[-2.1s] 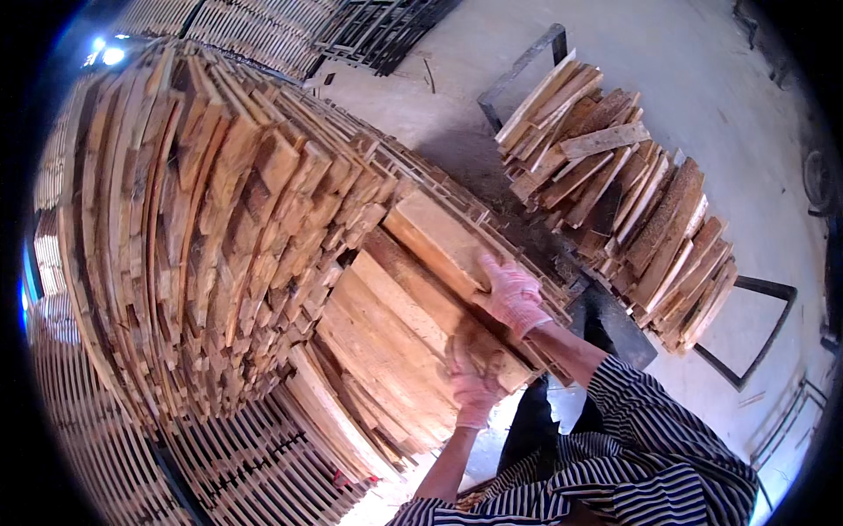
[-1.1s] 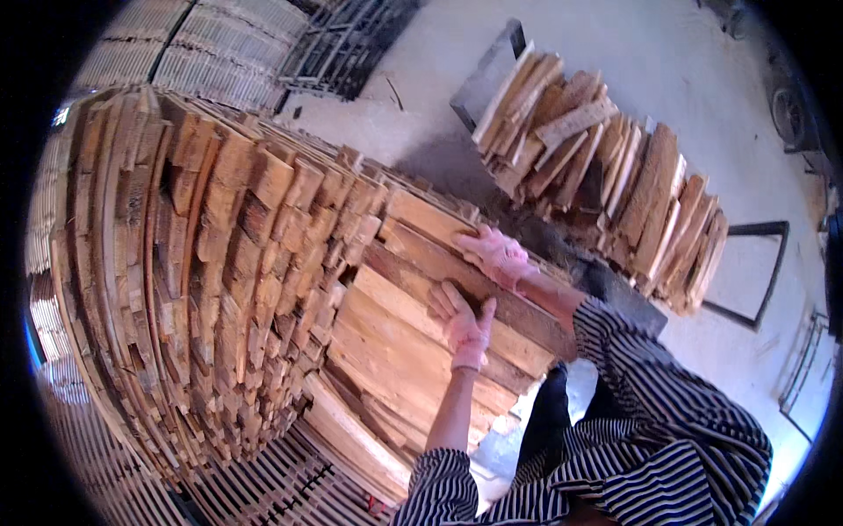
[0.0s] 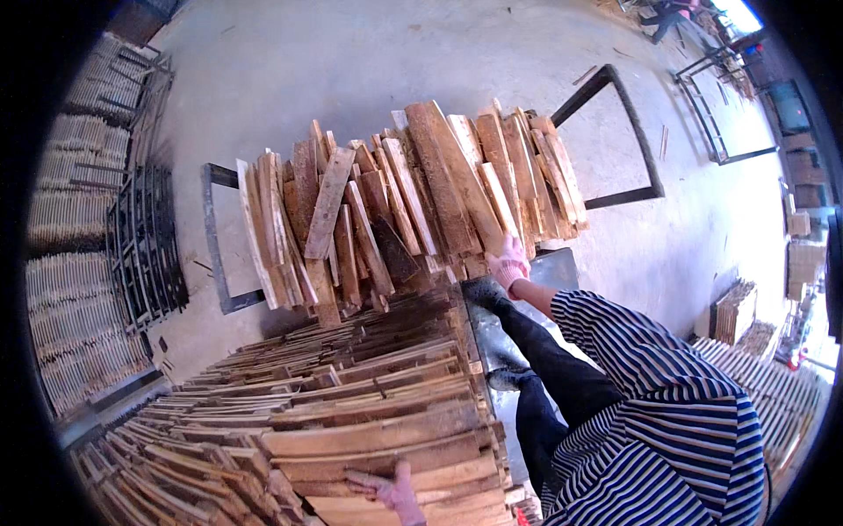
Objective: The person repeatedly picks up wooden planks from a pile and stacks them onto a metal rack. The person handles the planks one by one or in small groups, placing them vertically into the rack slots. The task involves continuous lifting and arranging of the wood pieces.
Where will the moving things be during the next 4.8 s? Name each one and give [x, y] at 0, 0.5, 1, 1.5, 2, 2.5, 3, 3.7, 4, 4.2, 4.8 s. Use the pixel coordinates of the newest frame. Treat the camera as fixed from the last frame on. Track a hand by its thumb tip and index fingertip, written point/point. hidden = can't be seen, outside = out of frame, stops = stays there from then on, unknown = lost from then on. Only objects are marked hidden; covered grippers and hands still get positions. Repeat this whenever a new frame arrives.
long bark-covered brown plank: [440, 180] [440, 172] [356, 341] [343, 445] [357, 447] stops
long pale flat plank: [466, 178] [466, 178] [466, 178] [466, 178] [466, 178] [458, 184] [485, 193] [427, 306] [440, 320] [453, 325] [431, 380]
long gray-brown plank: hidden hidden hidden hidden [442, 191] [442, 191] [442, 191] [433, 179] [443, 197] [464, 198] [442, 408]
left hand: [402, 461]/[345, 477] [398, 471]/[350, 483] [417, 449]/[348, 468] [402, 440]/[347, 456] [385, 442]/[327, 458] [386, 470]/[334, 477] [519, 311]/[494, 306] [476, 334]/[449, 327] [490, 340]/[465, 338] [480, 342]/[465, 344] [439, 456]/[430, 412]
right hand: [485, 255]/[509, 233] [458, 235]/[476, 207] [493, 367]/[459, 317] [439, 423]/[415, 400] [408, 409]/[409, 369] [479, 269]/[506, 231] [526, 226]/[519, 222] [449, 242]/[468, 213] [442, 240]/[453, 232] [477, 236]/[474, 228] [587, 425]/[533, 391]

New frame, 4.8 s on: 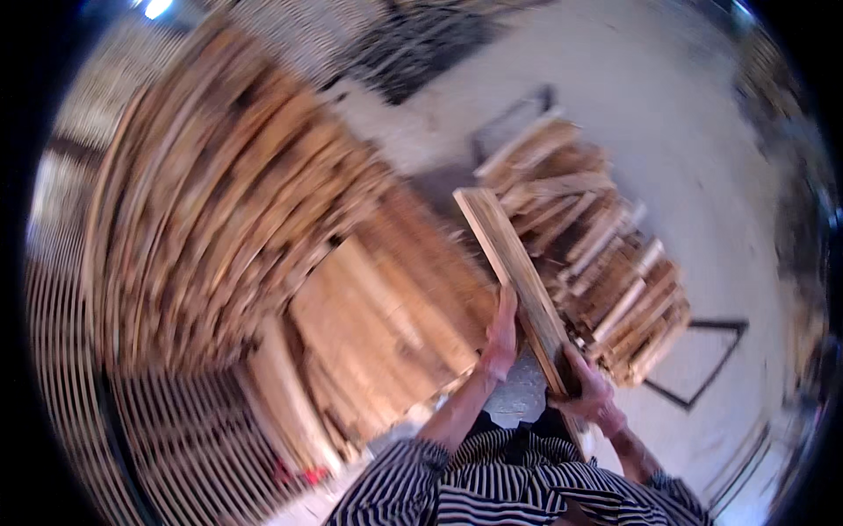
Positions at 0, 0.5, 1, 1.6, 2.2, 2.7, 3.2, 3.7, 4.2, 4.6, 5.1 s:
long pale flat plank: [514, 296] [373, 377] [310, 382] [323, 390] [320, 400] [327, 413] [326, 408] [328, 407] [312, 424] stops
long gray-brown plank: [531, 292] [388, 369] [417, 417] [408, 395] [407, 399] [405, 392] [418, 373] [417, 376] [421, 365] [416, 353] [416, 353]
left hand: [513, 295]/[523, 286] [330, 379]/[342, 356] [328, 412]/[303, 402] [322, 409]/[309, 389] [315, 418]/[303, 396] [315, 432]/[302, 413] [316, 434]/[303, 409] [316, 431]/[303, 409] [348, 410]/[337, 383] [357, 425]/[333, 391] [469, 435]/[461, 404]
right hand: [553, 408]/[568, 346] [420, 409]/[401, 357] [443, 437]/[416, 402] [422, 406]/[391, 388] [415, 399]/[390, 388] [396, 398]/[381, 392] [417, 370]/[408, 367] [424, 367]/[412, 364] [408, 361]/[403, 355] [401, 359]/[396, 342] [580, 359]/[590, 363]

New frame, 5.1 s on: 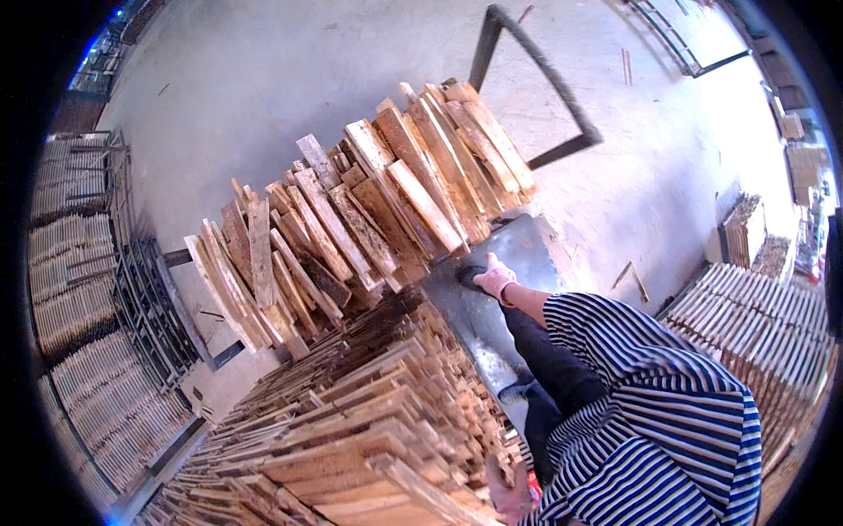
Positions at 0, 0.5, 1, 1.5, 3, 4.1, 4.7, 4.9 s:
brown-edged wooden plank: [419, 164] [421, 168] [424, 144] [420, 190] [407, 499] outside hidden hidden
short pale plank: [424, 205] [424, 205] [424, 205] [414, 200] [422, 514] outside outside outside
cream wooden plank: [385, 178] [385, 178] [394, 185] [398, 208] outside outside outside outside
left hand: [522, 466]/[489, 460] [470, 327]/[451, 326] [432, 242]/[420, 259] [467, 251]/[456, 260] outside [497, 522]/outside [504, 522]/outside [512, 524]/outside
right hand: [478, 279]/[487, 259] [472, 256]/[475, 242] [485, 189]/[478, 163] [446, 240]/[448, 247] [449, 520]/[396, 519] outside outside outside

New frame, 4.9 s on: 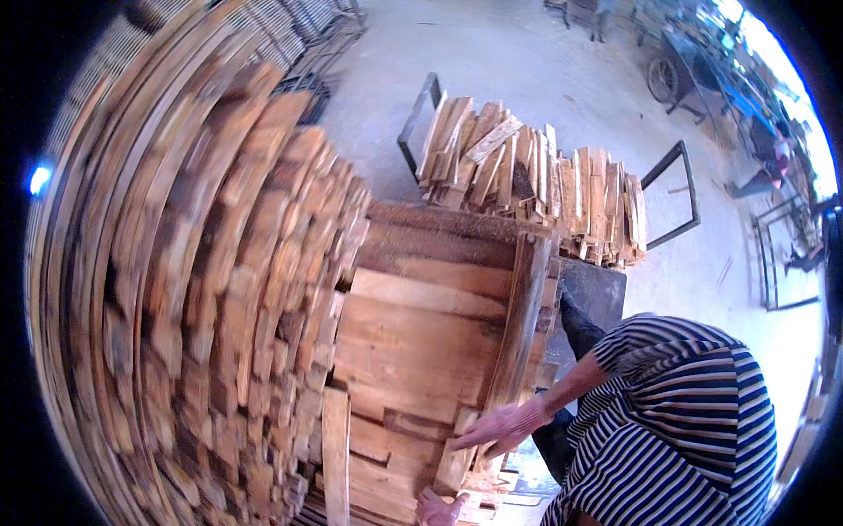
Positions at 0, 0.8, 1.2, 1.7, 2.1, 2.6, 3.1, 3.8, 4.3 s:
short pale plank: [336, 454] [336, 454] [336, 454] [336, 454] [336, 454] [336, 454] [336, 454] [337, 444] [343, 431]
short gray plank with a knot: [493, 139] [497, 136] [496, 143] [515, 142] stops
long reddish bark-faced plank: [486, 129] [486, 129] [486, 129] [474, 152] [503, 128] [539, 135] [484, 285] [385, 320] [389, 312]
left hand: [466, 496]/[424, 489] [486, 176]/[465, 159] [504, 178]/[484, 163] [461, 195]/[444, 210] [513, 169]/[500, 180] [588, 178]/[560, 189] [449, 311]/[451, 283] [372, 471]/[332, 477] [352, 474]/[327, 464]
right hand: [485, 458]/[451, 446] [591, 278]/[586, 271] [584, 284]/[579, 274] [583, 283]/[578, 275] [548, 197]/[551, 193] [546, 151]/[540, 153] [550, 283]/[501, 260] [403, 303]/[367, 306] [411, 291]/[374, 293]

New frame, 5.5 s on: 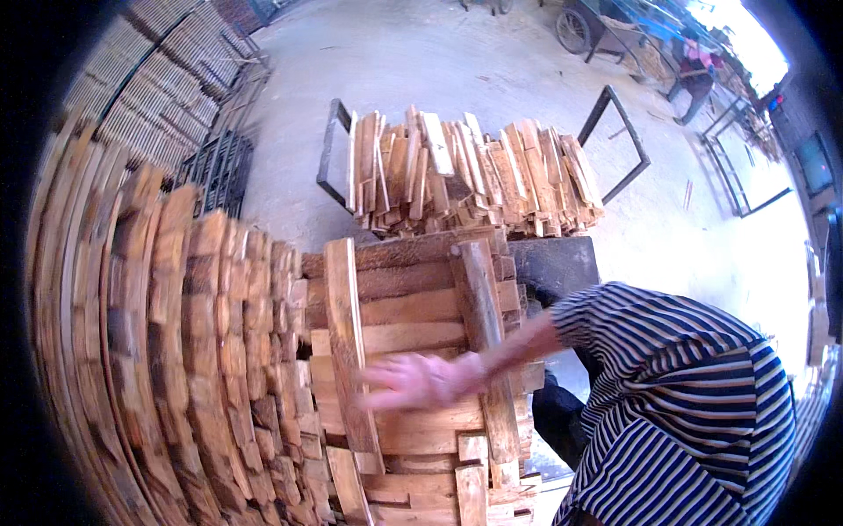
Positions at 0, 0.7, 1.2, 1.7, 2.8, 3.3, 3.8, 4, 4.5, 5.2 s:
short gray plank with a knot: [436, 143] [436, 143] [463, 147] [518, 163] stops
short brown plank: [540, 184] [540, 184] [540, 184] [540, 184] [538, 161] stops
dark pointed wood slab: [455, 192] [455, 192] [455, 192] [455, 192] hidden [535, 213] [546, 223] stops
bundle of mixed wooden planks: hidden [481, 172] [481, 172] [481, 172] [481, 172] [472, 164] [477, 166] [476, 160] [478, 169] [496, 150]
left hand: [374, 510]/[337, 504] [441, 183]/[419, 177] [485, 177]/[474, 175] [439, 198]/[419, 225] [466, 200]/[460, 221] [474, 198]/[463, 217] [478, 201]/[470, 223] [484, 203]/[476, 223] [474, 217]/[477, 227] [504, 168]/[501, 176]
right hand: [403, 399]/[360, 392] [565, 232]/[557, 211] [512, 183]/[519, 178] [517, 187]/[533, 171] [545, 177]/[550, 163] [473, 182]/[497, 175] [477, 188]/[498, 178] [478, 179]/[498, 176] [482, 188]/[500, 176] [521, 158]/[521, 166]

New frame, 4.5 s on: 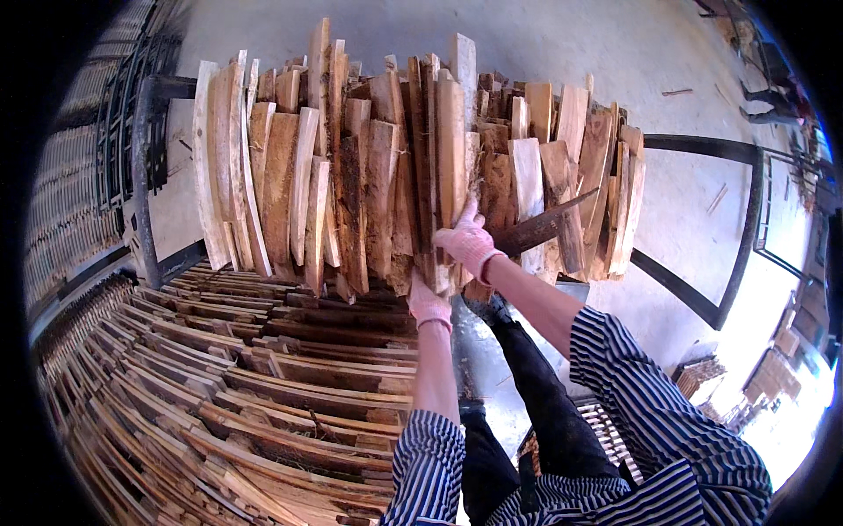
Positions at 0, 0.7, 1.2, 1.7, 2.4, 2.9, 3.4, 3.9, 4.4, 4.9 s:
bundle of mixed wooden planks: [441, 178] [486, 160] [488, 233] [489, 230] [525, 314] [515, 442] outside outside outside outside
broad honey-colored plank: hidden hidden hidden hidden hidden hidden hidden hidden outside [365, 525]
left hand: [416, 264]/[422, 262] [490, 208]/[484, 198] [480, 289]/[472, 276] [458, 279]/[466, 273] [509, 363]/[513, 350] [528, 487]/[496, 456] outside outside outside [360, 520]/[354, 525]
right hand: [436, 238]/[481, 197] [532, 208]/[527, 203] [522, 265]/[506, 270] [531, 269]/[513, 266] [554, 344]/[535, 325] [600, 430]/[538, 395] outside/[391, 507] outside outside/[298, 524] outside/[298, 520]

